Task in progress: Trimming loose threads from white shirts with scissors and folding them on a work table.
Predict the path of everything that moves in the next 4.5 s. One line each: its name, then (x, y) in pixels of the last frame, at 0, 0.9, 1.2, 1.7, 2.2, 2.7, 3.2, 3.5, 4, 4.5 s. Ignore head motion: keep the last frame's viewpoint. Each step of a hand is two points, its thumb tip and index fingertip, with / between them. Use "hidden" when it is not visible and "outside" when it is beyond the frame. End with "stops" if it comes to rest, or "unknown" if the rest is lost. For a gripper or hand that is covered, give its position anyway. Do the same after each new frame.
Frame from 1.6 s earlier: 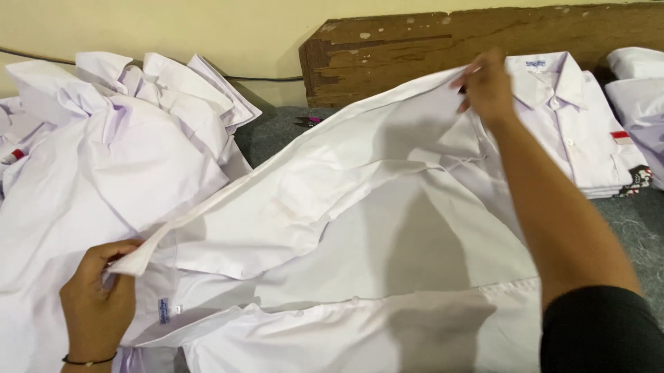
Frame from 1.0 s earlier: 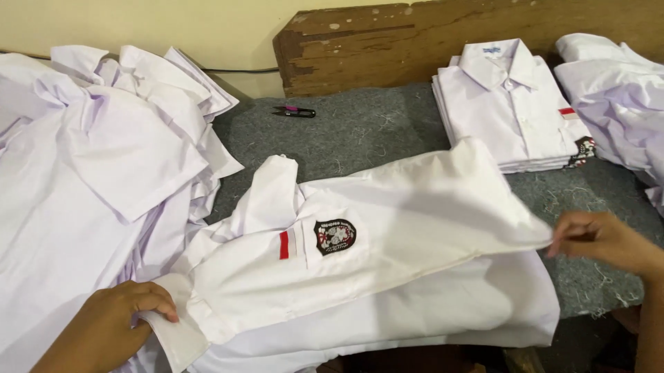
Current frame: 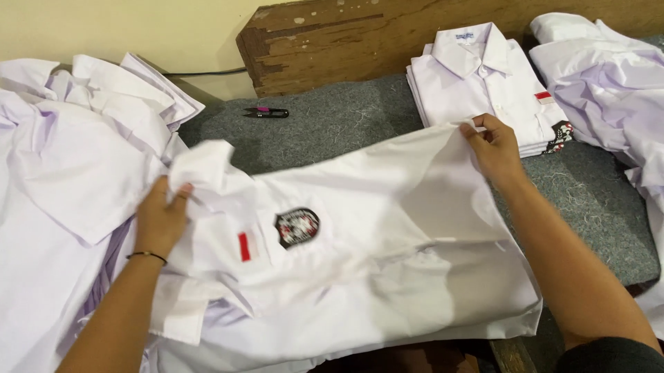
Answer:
white shirt with black crest and red flag patch: (337, 259) (321, 260) (322, 262) (321, 261) (321, 261) (321, 261) (325, 254) (319, 262) (309, 264) (311, 262)
left hand: (190, 182)/(183, 188) (349, 166)/(341, 148) (345, 171)/(341, 161) (342, 165)/(341, 164) (343, 168)/(342, 167) (342, 170)/(342, 168) (311, 170)/(315, 157) (251, 194)/(246, 180) (250, 196)/(239, 190) (244, 196)/(240, 192)
right hand: (462, 127)/(464, 126) (359, 161)/(354, 150) (354, 164)/(351, 159) (360, 143)/(360, 141) (363, 146)/(363, 142) (387, 121)/(389, 113) (352, 158)/(350, 153) (347, 158)/(344, 155) (252, 186)/(247, 178) (258, 178)/(257, 177)

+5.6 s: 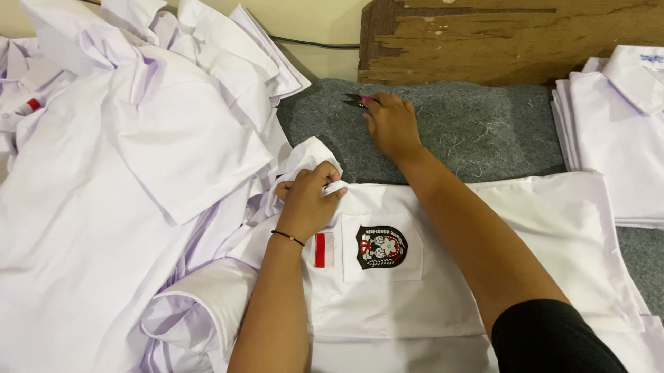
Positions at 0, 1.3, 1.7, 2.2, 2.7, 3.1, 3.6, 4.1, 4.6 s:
black and pink thread snips: (365, 102) (378, 186) (378, 185) (377, 187) (375, 187) (376, 187) (382, 182) (378, 187) (378, 186)
right hand: (367, 115)/(366, 104) (379, 186)/(375, 186) (380, 187)/(376, 185) (376, 188)/(372, 185) (374, 189)/(373, 185) (375, 189)/(373, 186) (380, 181)/(377, 180) (377, 189)/(375, 180) (375, 189)/(373, 183)

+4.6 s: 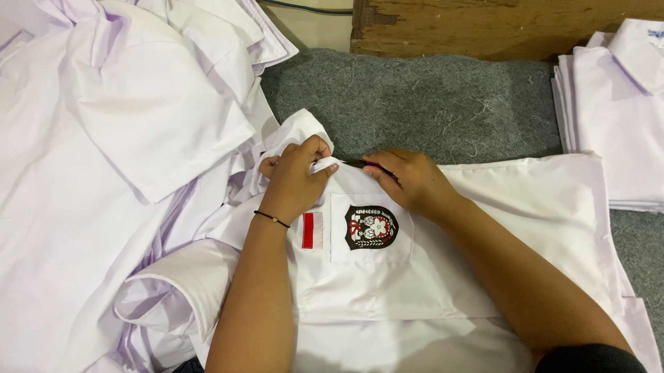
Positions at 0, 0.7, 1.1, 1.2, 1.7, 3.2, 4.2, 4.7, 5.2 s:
black and pink thread snips: (369, 165) (372, 162) (373, 165) (372, 165) (370, 165) (393, 136) (398, 155) (409, 155) (419, 144)
left hand: (333, 168)/(328, 161) (332, 167)/(328, 161) (333, 167)/(328, 161) (332, 167)/(328, 161) (332, 168)/(328, 161) (326, 156)/(315, 137) (328, 144)/(334, 143) (354, 161)/(350, 159) (357, 159)/(349, 158)
right hand: (366, 168)/(365, 161) (370, 163)/(366, 158) (368, 167)/(367, 160) (368, 167)/(367, 160) (367, 167)/(366, 160) (387, 146)/(392, 122) (362, 164)/(389, 154) (360, 159)/(393, 157) (378, 142)/(405, 146)

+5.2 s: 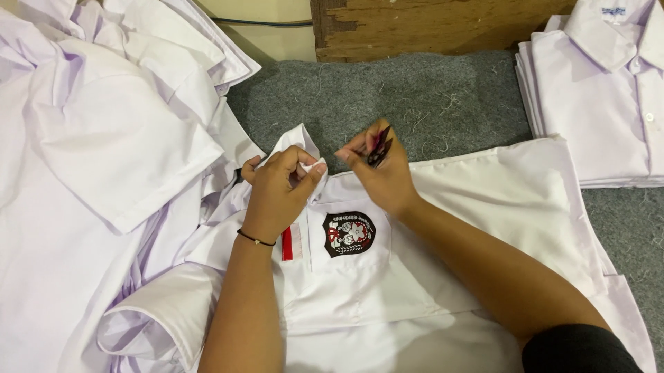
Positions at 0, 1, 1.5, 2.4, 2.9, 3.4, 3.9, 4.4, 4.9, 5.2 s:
white shirt with black crest and red flag patch: (368, 282) (367, 281) (369, 281) (368, 263) stops
black and pink thread snips: (380, 147) (405, 118) (387, 115) stops
left hand: (322, 168)/(316, 168) (313, 165)/(305, 157) (286, 157)/(263, 123) (285, 274)/(269, 235) (379, 322)/(333, 254) (358, 317)/(293, 250) (298, 292)/(262, 253) (297, 294)/(271, 258) (239, 292)/(236, 269) (222, 294)/(228, 270)
right hand: (340, 150)/(367, 151) (371, 124)/(390, 125) (395, 131)/(396, 112) (546, 256)/(547, 226) (372, 286)/(366, 272) (368, 247)/(368, 245) (345, 197)/(343, 203) (325, 280)/(326, 270) (362, 175)/(368, 140) (290, 305)/(283, 292)

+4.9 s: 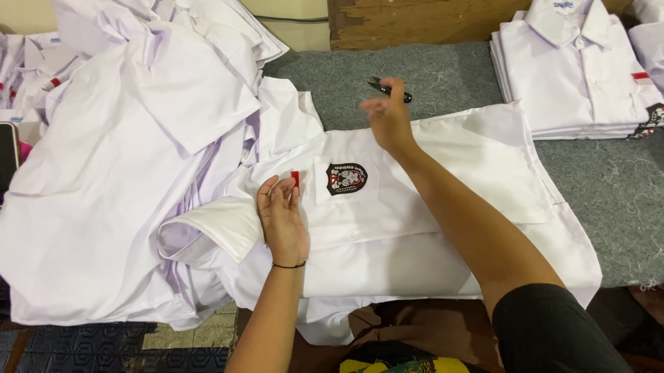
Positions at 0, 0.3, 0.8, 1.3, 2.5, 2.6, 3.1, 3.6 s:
left hand: (279, 192)/(276, 178) (268, 190)/(271, 177) (267, 218)/(278, 205) (312, 242)/(318, 225) (344, 235)/(329, 205) (345, 235)/(330, 205) (387, 232)/(375, 200) (423, 219)/(410, 190)
right hand: (369, 121)/(375, 91) (314, 214)/(308, 204) (321, 210)/(320, 205) (403, 104)/(401, 86) (439, 144)/(435, 146) (485, 136)/(478, 144) (513, 188)/(509, 166) (529, 199)/(538, 173)

